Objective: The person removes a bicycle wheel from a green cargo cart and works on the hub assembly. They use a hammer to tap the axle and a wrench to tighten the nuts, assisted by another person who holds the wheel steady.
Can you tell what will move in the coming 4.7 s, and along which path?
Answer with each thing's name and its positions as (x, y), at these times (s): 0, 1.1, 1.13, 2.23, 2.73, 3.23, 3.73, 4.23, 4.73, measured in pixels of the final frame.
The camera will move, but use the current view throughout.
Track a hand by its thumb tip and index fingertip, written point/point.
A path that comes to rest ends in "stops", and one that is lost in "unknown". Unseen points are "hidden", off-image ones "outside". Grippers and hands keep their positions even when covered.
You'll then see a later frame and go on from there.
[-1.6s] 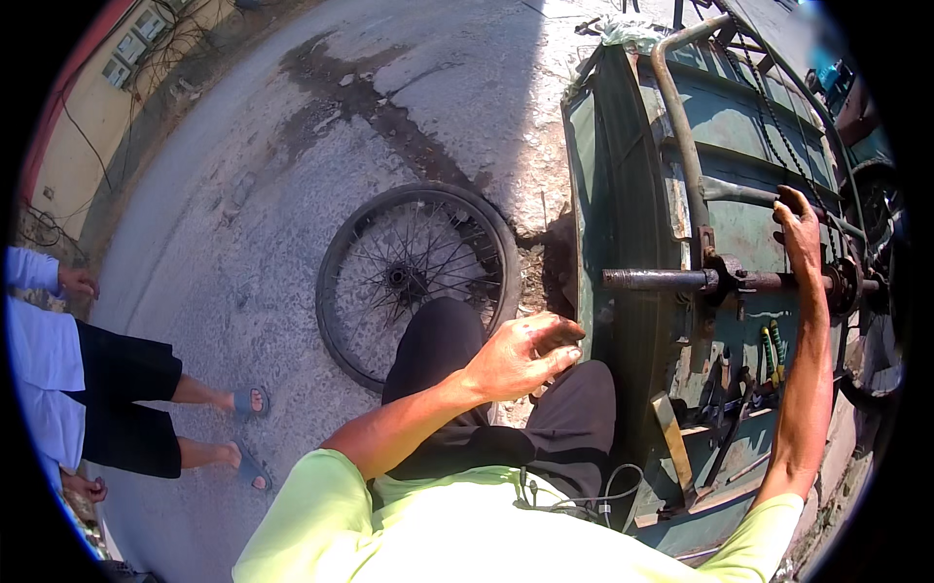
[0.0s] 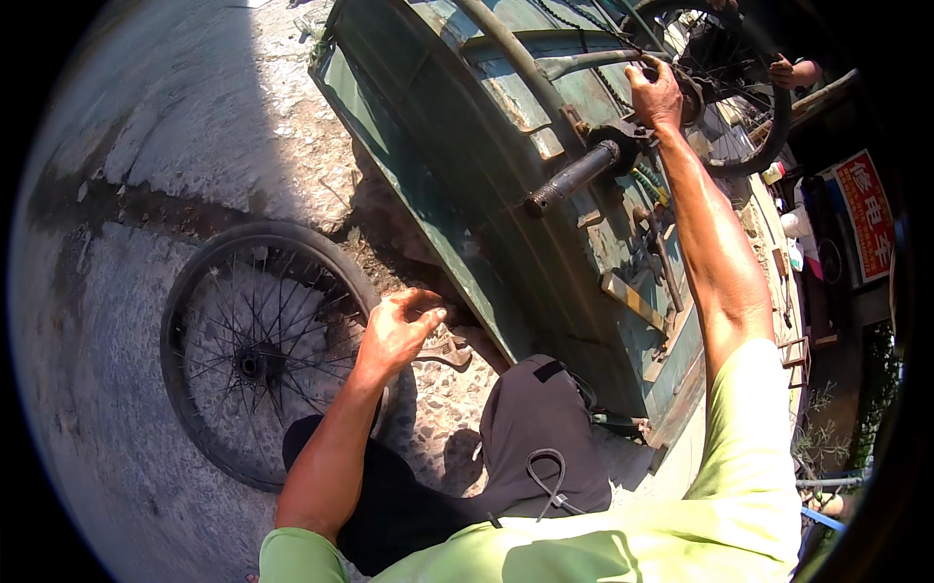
round metal axle collar: hidden hidden hidden hidden (515, 293) (503, 218) (554, 184) (603, 153) (601, 156)
left hand: (441, 314)/(435, 300) (597, 288)/(593, 280) (608, 283)/(603, 275) (604, 298)/(609, 275) (544, 312)/(518, 276) (536, 248)/(478, 187) (556, 224)/(528, 160) (597, 189)/(566, 147) (259, 271)/(248, 275)
right hand: (627, 65)/(643, 57) (624, 68)/(635, 62) (625, 69)/(637, 62) (620, 68)/(629, 63) (621, 69)/(628, 64) stops

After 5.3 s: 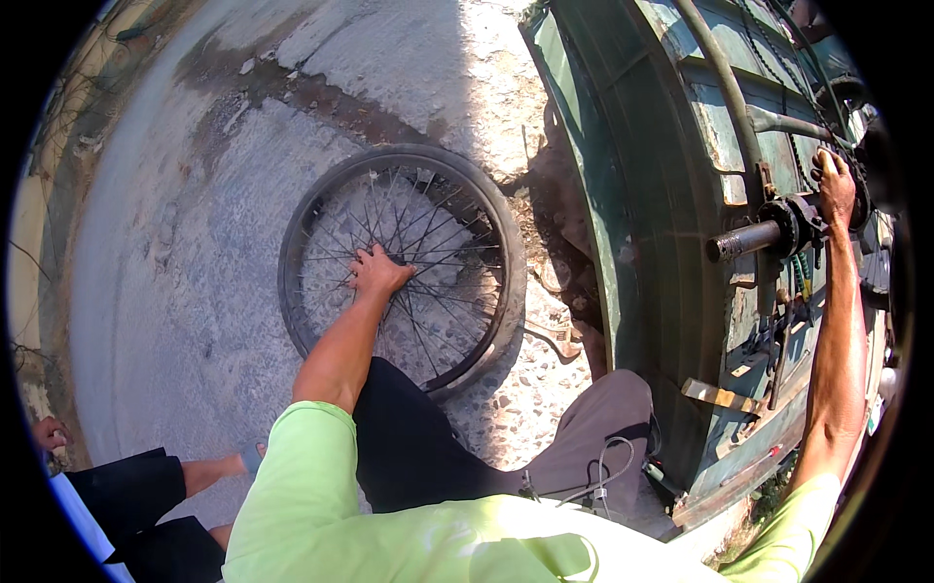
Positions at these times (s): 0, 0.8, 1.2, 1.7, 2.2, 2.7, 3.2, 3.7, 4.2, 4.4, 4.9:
spoked wheel with black tire: (397, 271) (405, 257) (416, 212) (435, 244) (550, 247) (646, 249) (730, 278) (732, 248) (717, 246) (746, 274) (724, 252)
left hand: (413, 270)/(374, 245) (397, 251)/(359, 227) (378, 207)/(363, 189) (420, 186)/(462, 168) (556, 206)/(564, 183) (646, 184)/(644, 172) (732, 189)/(706, 173) (717, 166)/(696, 154) (691, 167)/(683, 163) (732, 172)/(713, 184) (709, 157)/(697, 159)
right hand: (823, 149)/(817, 146) (814, 147)/(813, 149) (813, 144)/(813, 145) (810, 139)/(809, 140) (808, 138)/(805, 138) (811, 143)/(806, 141) (809, 141)/(805, 141) (809, 139)/(805, 137) (812, 136)/(803, 134) (815, 137)/(801, 123) (805, 385)/(810, 339)

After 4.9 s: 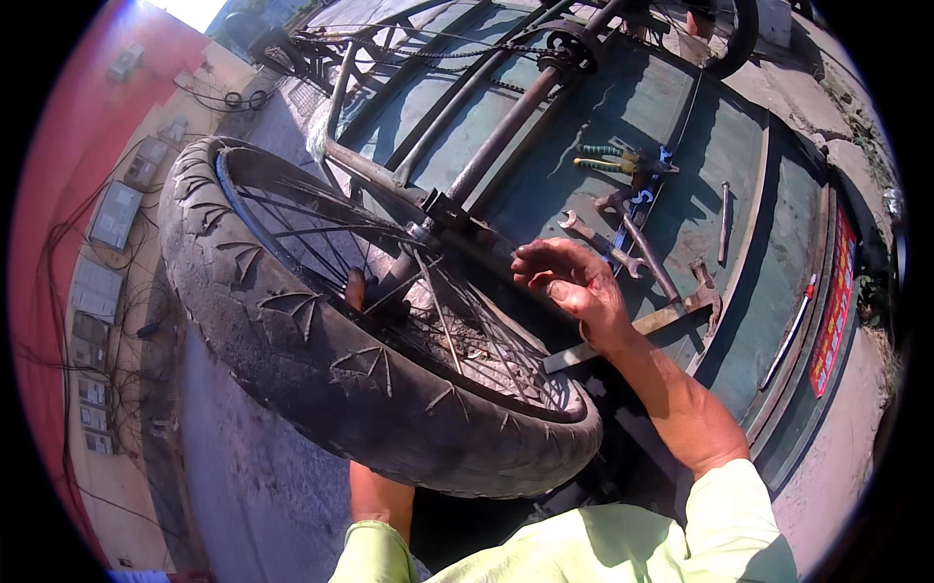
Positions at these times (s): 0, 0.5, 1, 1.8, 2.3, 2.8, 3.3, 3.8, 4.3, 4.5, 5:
spoked wheel with black tire: (384, 303) (391, 298) (389, 302) (396, 295) (397, 292) (400, 289) (404, 283) (407, 283) (437, 238) (437, 238) (450, 226)
claw hammer with flat yellowish handle: (647, 324) (647, 324) (647, 324) (662, 307) (663, 307) (686, 287) (723, 177) (722, 158) (691, 161) stops
left hand: (353, 269)/(372, 262) (358, 264)/(371, 261) (358, 274)/(374, 270) (357, 290)/(373, 280) (356, 313)/(372, 301) (357, 317)/(372, 305) (330, 267)/(346, 256) (355, 313)/(368, 299) (379, 270)/(372, 249) (356, 292)/(370, 264) (401, 305)/(392, 288)
right hand: (557, 285)/(528, 249) (631, 362)/(604, 338) (607, 348)/(591, 339) (573, 353)/(556, 325) (580, 347)/(559, 332) (612, 295)/(589, 249) (719, 107)/(747, 68) (721, 84)/(751, 61) (663, 192)/(661, 160) (596, 246)/(600, 201) (542, 301)/(546, 235)

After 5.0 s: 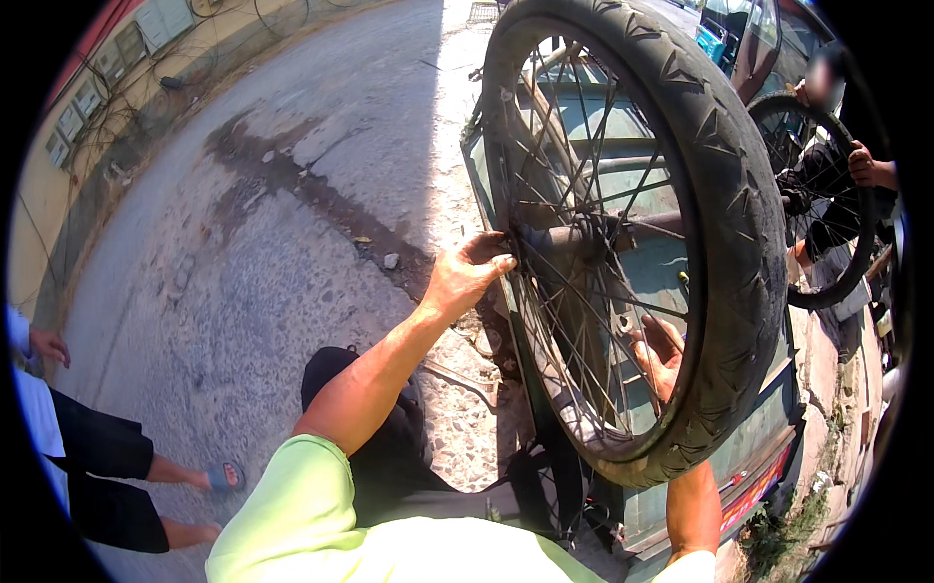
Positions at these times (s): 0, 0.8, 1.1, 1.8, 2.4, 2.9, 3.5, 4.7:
spoked wheel with black tire: (598, 240) (608, 235) (603, 236) (570, 242) (565, 242) (615, 244) (606, 236) (606, 236)
axle nut: hidden hidden hidden hidden hidden hidden (775, 292) (489, 275)
left hand: (511, 261)/(505, 240) (517, 267)/(513, 240) (519, 267)/(513, 241) (496, 260)/(491, 236) (495, 255)/(493, 238) (536, 262)/(531, 236) (505, 235)/(505, 203) (447, 281)/(517, 246)
right hand: (640, 353)/(655, 308) (691, 472)/(767, 372) (730, 471)/(767, 375) (766, 390)/(809, 355) (695, 358)/(717, 327) (705, 349)/(722, 325) (766, 305)/(814, 257) (696, 306)/(805, 43)

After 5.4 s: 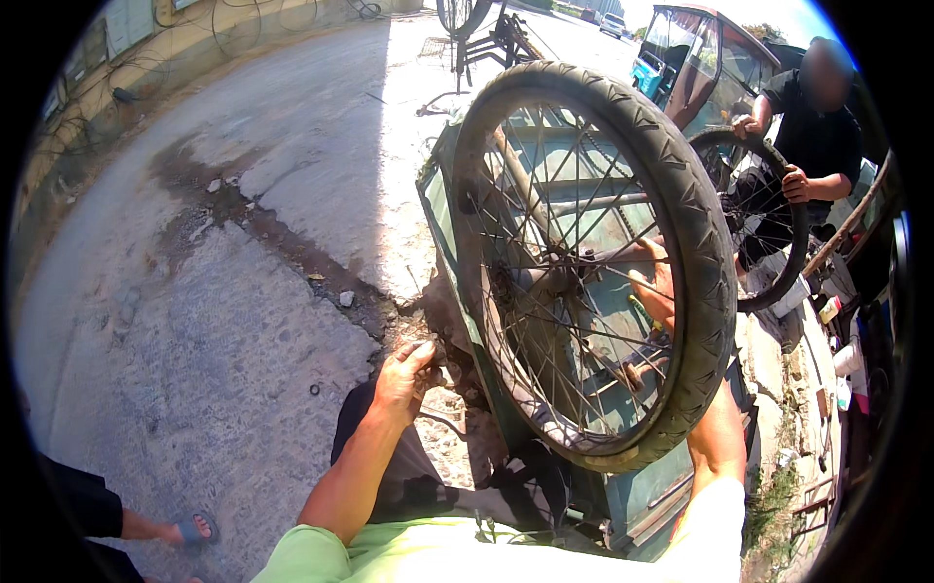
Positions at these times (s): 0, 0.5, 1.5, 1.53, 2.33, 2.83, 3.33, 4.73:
axle nut: (436, 364) (459, 310) (488, 289) stops
left hand: (428, 348)/(431, 343) (463, 320)/(462, 310) (492, 308)/(485, 275) (492, 308)/(485, 277) (499, 293)/(485, 288) (497, 288)/(480, 295) (497, 289)/(484, 291) (497, 301)/(486, 285)
right hand: (633, 260)/(643, 233) (606, 243)/(615, 222) (615, 244)/(622, 226) (615, 244)/(621, 226) (615, 242)/(620, 224) (617, 242)/(622, 224) (617, 242)/(621, 225) (615, 244)/(620, 231)

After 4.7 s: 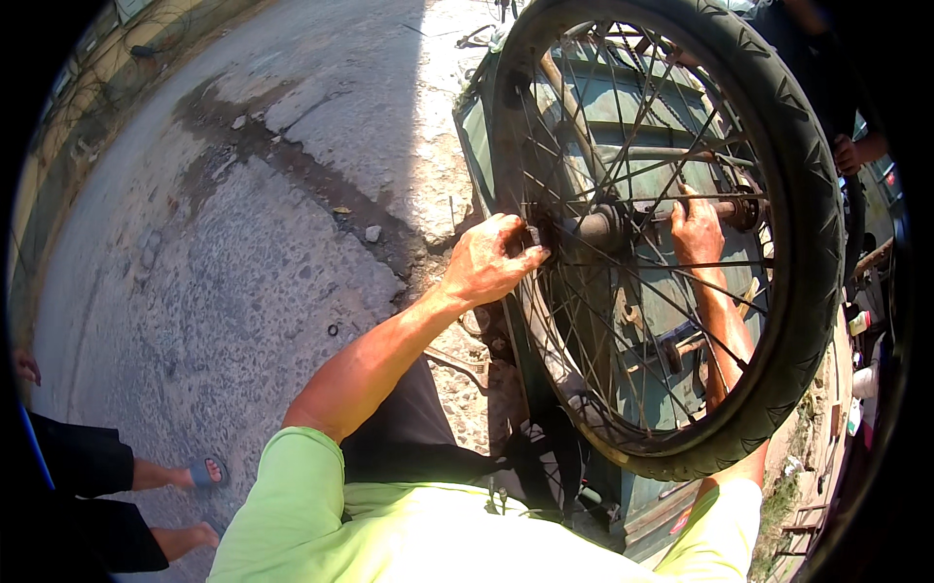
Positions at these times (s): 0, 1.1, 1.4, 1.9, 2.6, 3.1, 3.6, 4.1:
left hand: (542, 254)/(531, 233) (538, 237)/(526, 244) (526, 261)/(527, 223) (538, 247)/(527, 234) (541, 247)/(527, 223) (541, 234)/(521, 234) (541, 227)/(528, 234) (547, 249)/(535, 234)

